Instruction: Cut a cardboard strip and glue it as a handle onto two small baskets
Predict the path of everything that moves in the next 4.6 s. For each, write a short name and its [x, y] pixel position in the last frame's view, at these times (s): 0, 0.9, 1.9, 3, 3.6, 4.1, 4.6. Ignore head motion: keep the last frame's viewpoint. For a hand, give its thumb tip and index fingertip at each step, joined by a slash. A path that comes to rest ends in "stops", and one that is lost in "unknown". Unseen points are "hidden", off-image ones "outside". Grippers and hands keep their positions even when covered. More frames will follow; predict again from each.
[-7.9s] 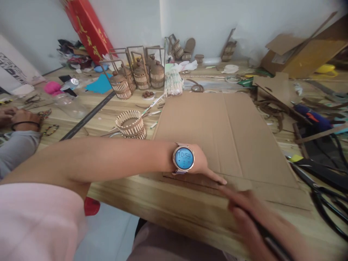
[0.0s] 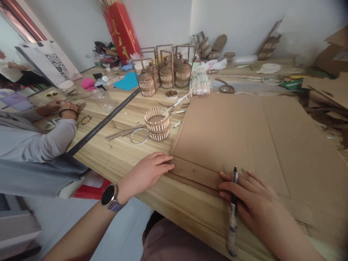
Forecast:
black and clear pen: [233, 212] [247, 199] [190, 182] [222, 191] [189, 179] [196, 179] [225, 193]
long cardboard strip: [228, 185] [226, 186] [226, 192] [230, 188] [225, 189] [229, 193] [230, 188]
left hand: [166, 169]/[175, 167] [173, 167]/[192, 174] [168, 165]/[170, 175] [171, 167]/[190, 175] [169, 167]/[174, 178] [170, 168]/[176, 177] [170, 167]/[190, 173]
right hand: [228, 191]/[219, 188] [221, 184]/[211, 172] [170, 174]/[167, 175] [201, 184]/[200, 185] [169, 173]/[166, 174] [177, 174]/[175, 176] [195, 182]/[191, 183]

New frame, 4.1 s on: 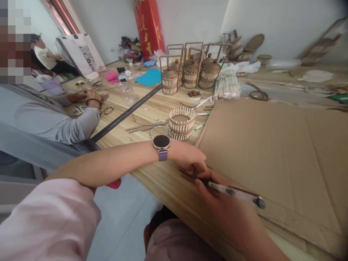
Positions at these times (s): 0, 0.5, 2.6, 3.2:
black and clear pen: [224, 189] [262, 214] [345, 197] [296, 155]
long cardboard strip: [261, 212] [262, 208] [292, 161] [284, 153]
left hand: [190, 172]/[196, 182] [190, 171]/[211, 181] [228, 184]/[223, 184] [218, 200]/[225, 181]
right hand: [202, 180]/[198, 181] [223, 192]/[217, 193] [326, 183]/[320, 171] [345, 241]/[332, 215]

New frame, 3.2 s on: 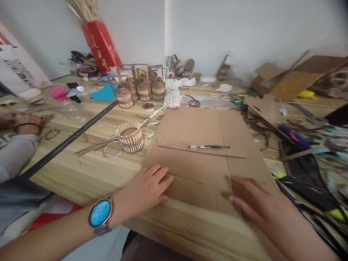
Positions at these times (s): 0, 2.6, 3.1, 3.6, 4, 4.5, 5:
yellow and black utility knife: [309, 194] [306, 208] [314, 221] [331, 242] [344, 246] outside outside
right hand: [232, 194]/[230, 179] [277, 198]/[287, 197] [282, 202]/[291, 207] [305, 218]/[297, 226] [317, 222]/[308, 229] [309, 246]/[288, 235] [300, 243]/[269, 221]

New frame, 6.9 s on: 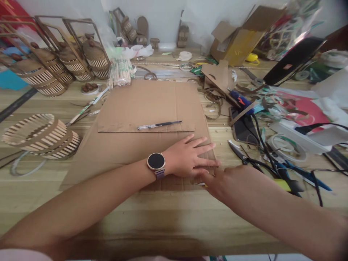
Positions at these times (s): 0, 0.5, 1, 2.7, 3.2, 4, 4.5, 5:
yellow and black utility knife: [247, 186] [252, 186] [258, 187] hidden [244, 187] [271, 188] [289, 191] [242, 188]
right hand: [227, 180]/[207, 178] [229, 184]/[213, 182] [237, 185]/[219, 184] unknown

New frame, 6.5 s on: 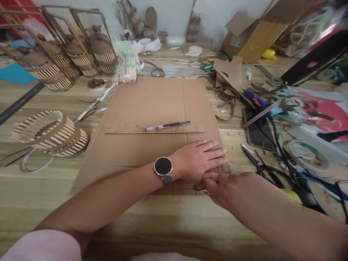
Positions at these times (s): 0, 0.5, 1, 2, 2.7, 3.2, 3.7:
yellow and black utility knife: hidden [279, 199] [251, 194] hidden [229, 193] [211, 188] [211, 188]
left hand: [218, 175]/[225, 159] [218, 178]/[226, 159] [219, 175]/[226, 159] [218, 175]/[226, 159] [187, 158]/[194, 145] [172, 172]/[178, 153] [172, 173]/[178, 153]

